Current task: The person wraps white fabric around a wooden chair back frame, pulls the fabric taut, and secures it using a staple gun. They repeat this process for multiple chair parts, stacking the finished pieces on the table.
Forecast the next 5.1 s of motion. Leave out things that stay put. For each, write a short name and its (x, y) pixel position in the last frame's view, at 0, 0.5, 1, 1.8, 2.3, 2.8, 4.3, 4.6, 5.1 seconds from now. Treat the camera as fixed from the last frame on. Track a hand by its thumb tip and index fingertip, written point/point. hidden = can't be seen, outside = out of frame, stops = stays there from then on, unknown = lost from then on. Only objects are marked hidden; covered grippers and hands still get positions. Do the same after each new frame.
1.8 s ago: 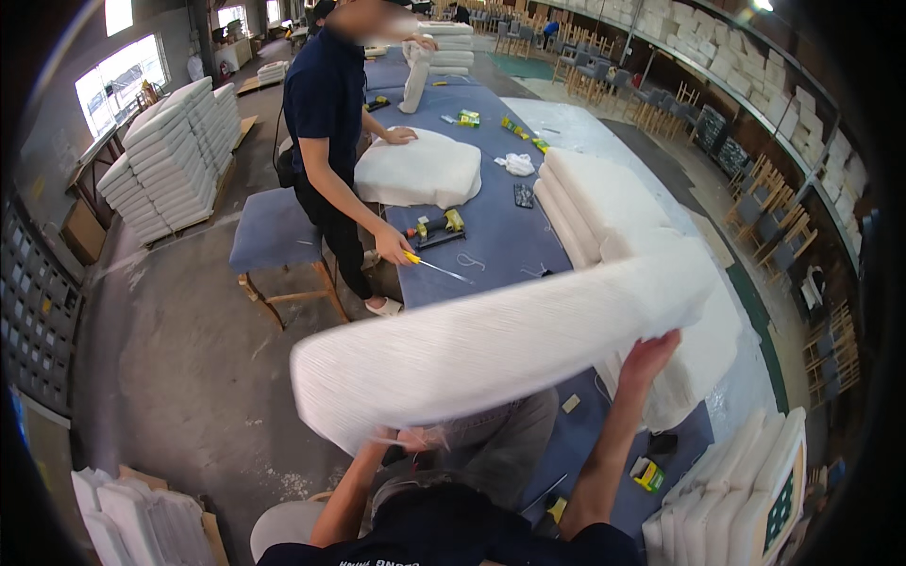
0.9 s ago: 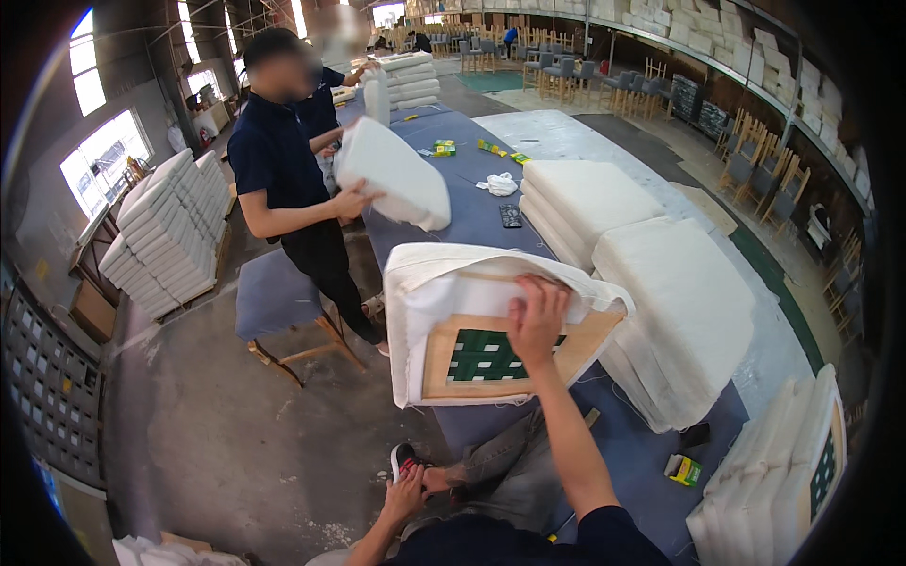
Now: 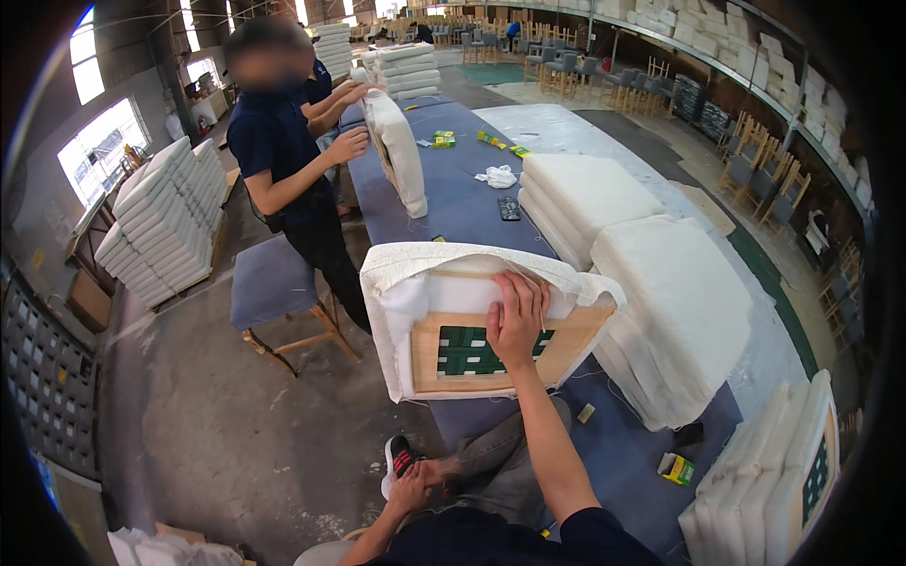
white fabric-covered chair cushion with wooden frame and green webbing: (484, 325) (484, 327) (486, 330) (486, 330) (484, 330) (484, 331) (486, 326) (489, 332) (502, 328)
left hand: (430, 487)/(423, 462) (432, 491)/(428, 481) (440, 491)/(432, 472) (437, 485)/(431, 462) (433, 487)/(429, 463) (443, 483)/(442, 461) (389, 397)/(383, 385) (387, 285)/(363, 247) (384, 264)/(368, 240)
right hand: (497, 303)/(500, 276) (494, 307)/(499, 281) (497, 310)/(500, 283) (496, 314)/(500, 286) (495, 314)/(500, 287) (495, 315)/(500, 287) (508, 298)/(518, 305) (488, 294)/(499, 292) (483, 273)/(493, 267)

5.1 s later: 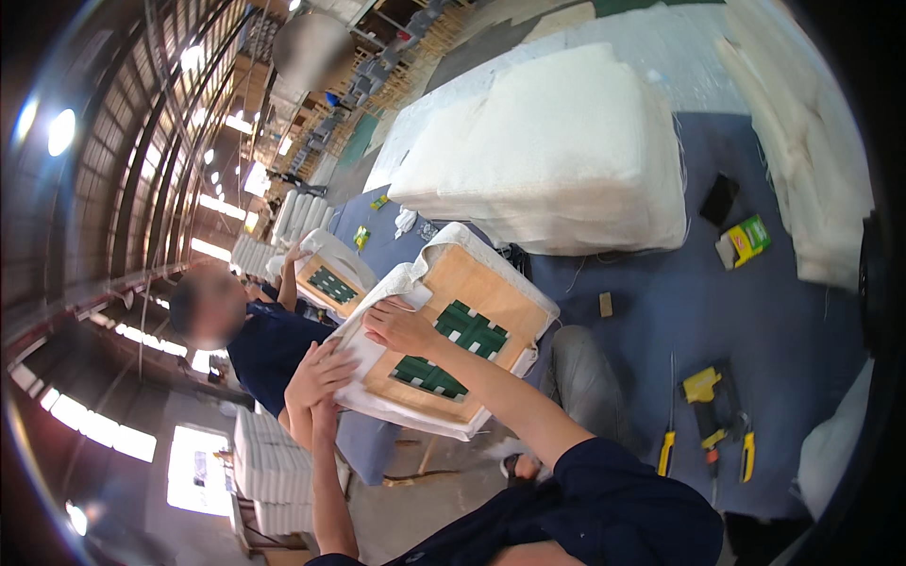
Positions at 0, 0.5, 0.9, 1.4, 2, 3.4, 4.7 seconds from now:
white fabric-covered chair cushion with wooden frame and green webbing: (446, 337) (412, 369) (394, 378) (398, 384) (397, 388) (440, 371) (432, 386)
small scrap of white batting: (261, 334) (261, 334) (529, 441) (261, 384) (221, 374) hidden hidden
left hand: (336, 383)/(324, 377) (354, 409)/(328, 398) (590, 439)/(581, 425) (255, 432)/(254, 423) (352, 452)/(349, 413) (437, 508)/(404, 458) (432, 301)/(450, 302)
right hand: (369, 334)/(371, 325) (389, 326)/(396, 323) (381, 342)/(390, 340) (401, 369)/(415, 365) (429, 361)/(443, 350) (492, 263)/(500, 273) (460, 292)/(474, 314)

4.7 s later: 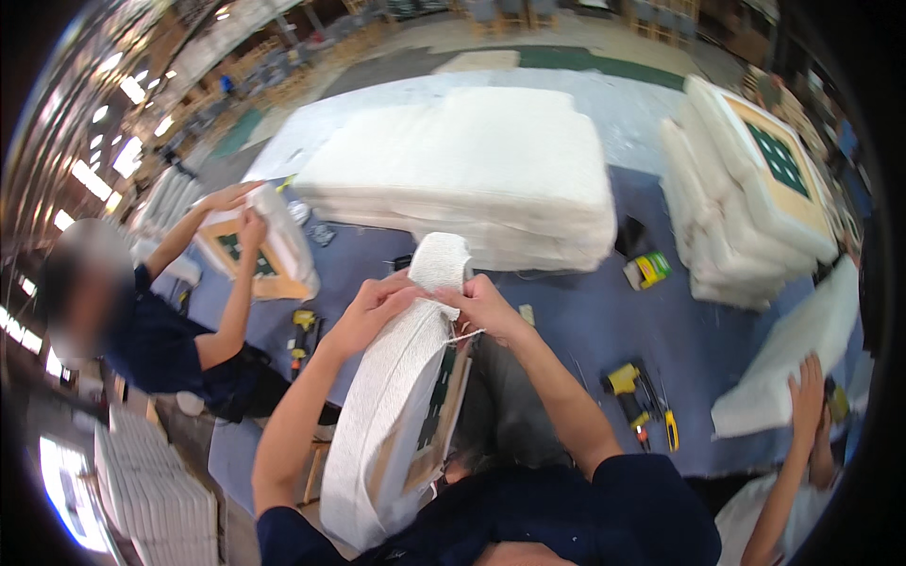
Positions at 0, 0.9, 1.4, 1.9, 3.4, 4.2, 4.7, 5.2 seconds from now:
white fabric-covered chair cushion with wooden frame and green webbing: (403, 396) (361, 387) (378, 395) (377, 388) (399, 376) (386, 374) (388, 397) (388, 379)
yellow and black pneumatic staple gun: (626, 388) (626, 388) (626, 388) (626, 388) (626, 388) (606, 357) (591, 335) (479, 298)
left hand: (415, 297)/(427, 300) (376, 308)/(372, 294) (404, 301)/(389, 258) (407, 295)/(400, 253) (419, 314)/(383, 244) (429, 282)/(419, 265) (426, 298)/(414, 271) (420, 301)/(411, 257)
right hand: (436, 290)/(443, 316) (394, 288)/(402, 314) (418, 291)/(410, 309) (547, 328)/(557, 309) (404, 284)/(416, 278) (581, 350)/(587, 335) (586, 343)/(593, 343) (473, 316)/(470, 301)

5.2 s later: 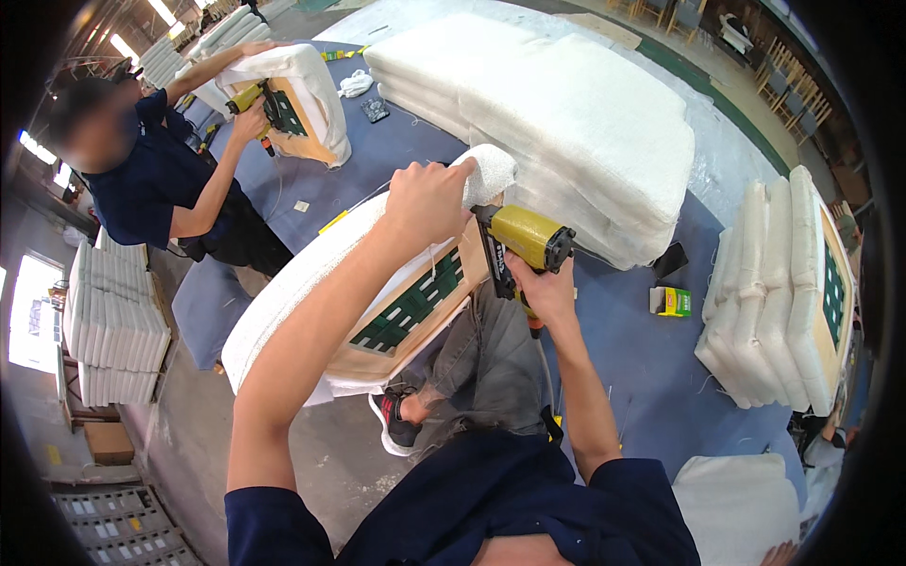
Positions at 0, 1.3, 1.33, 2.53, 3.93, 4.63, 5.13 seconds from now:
white fabric-covered chair cushion with wooden frame and green webbing: (389, 283) (388, 270) (388, 272) (360, 302) (348, 275) (358, 281) (370, 257)
yellow and black pneumatic staple gun: (524, 243) (534, 213) (534, 214) (587, 336) stops
left hand: (459, 216)/(469, 167) (464, 214)/(480, 141) (463, 215)/(479, 142) (402, 200)/(394, 169) (363, 190)/(346, 173) (359, 157)/(355, 152) (353, 174)/(343, 159)
right hand: (506, 257)/(509, 241) (511, 234)/(516, 219) (509, 236)/(514, 221) (506, 290)/(505, 281) (374, 196)/(389, 235) (390, 170)/(390, 201) (373, 178)/(364, 194)

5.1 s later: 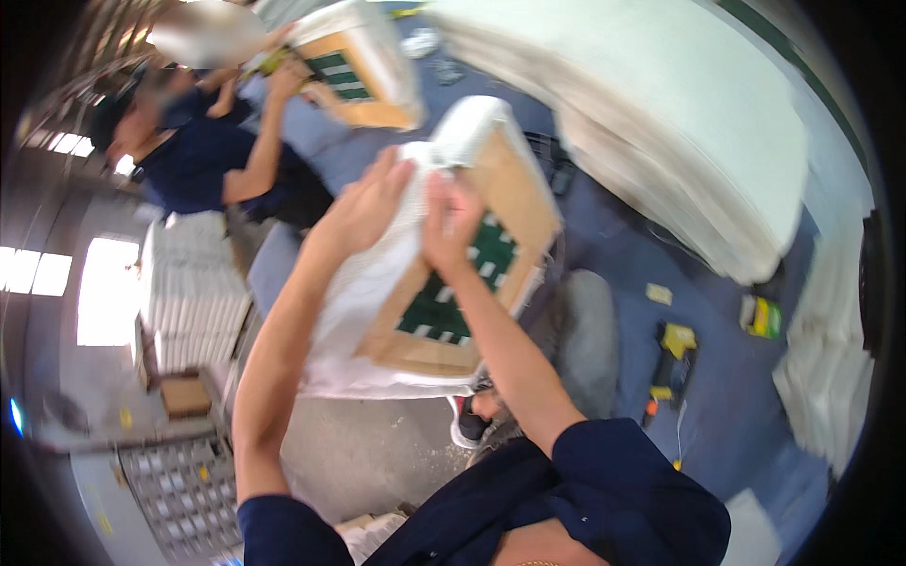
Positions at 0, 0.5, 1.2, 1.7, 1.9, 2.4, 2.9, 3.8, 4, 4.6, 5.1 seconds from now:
white fabric-covered chair cushion with wooden frame and green webbing: (432, 269) (447, 287) (419, 311) (414, 317) (413, 307) (411, 312) (396, 312) (395, 322) (397, 326) (395, 320) (379, 333)
yellow and black pneumatic staple gun: (674, 350) (673, 341) (579, 268) (485, 255) (485, 264) (476, 341) (429, 346) (448, 314) (437, 337) (429, 389) (421, 351)
left hand: (402, 174)/(393, 152) (409, 198)/(399, 150) (438, 199)/(412, 147) (425, 209)/(414, 148) (417, 218)/(423, 148) (383, 210)/(395, 186) (381, 226)/(374, 198) (395, 269)/(393, 200) (396, 288)/(391, 202) (353, 260)/(378, 251) (362, 304)/(337, 256)
right hand: (426, 180)/(419, 195) (662, 351)/(686, 335) (571, 258)/(580, 252) (476, 247)/(479, 231) (468, 262)/(472, 234) (466, 328)/(472, 297) (428, 336)/(434, 313) (445, 309)/(450, 283) (439, 325)/(443, 299) (434, 376)/(439, 355) (427, 341)/(432, 318)

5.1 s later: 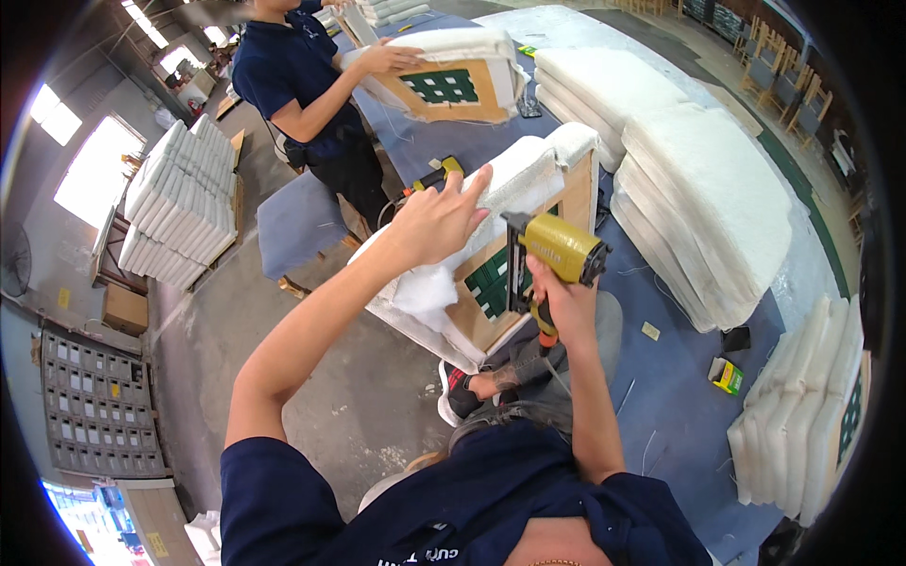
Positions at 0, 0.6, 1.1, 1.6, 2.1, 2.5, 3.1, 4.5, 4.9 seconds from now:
white fabric-covered chair cushion with wooden frame and green webbing: (481, 248) (494, 249) (497, 252) (492, 250) (496, 246) (503, 250) (484, 253) (507, 252) (554, 272)
yellow and black pneumatic staple gun: (552, 252) (519, 272) (527, 323) (492, 330) (518, 298) (514, 316) (507, 343) (588, 363) (656, 412)
left hand: (481, 216)/(481, 170) (459, 252)/(500, 163) (471, 200)/(478, 206) (459, 241)/(447, 199) (450, 258)/(470, 198) (447, 279)/(487, 206) (437, 222)/(445, 236) (451, 330)/(467, 256) (518, 369)/(540, 336)
right hand: (525, 266)/(530, 252) (498, 285)/(504, 270) (496, 342)/(505, 326) (477, 345)/(491, 315) (488, 316)/(496, 297) (484, 339)/(488, 319) (478, 353)/(483, 345) (563, 370)/(572, 345) (648, 426)/(664, 411)

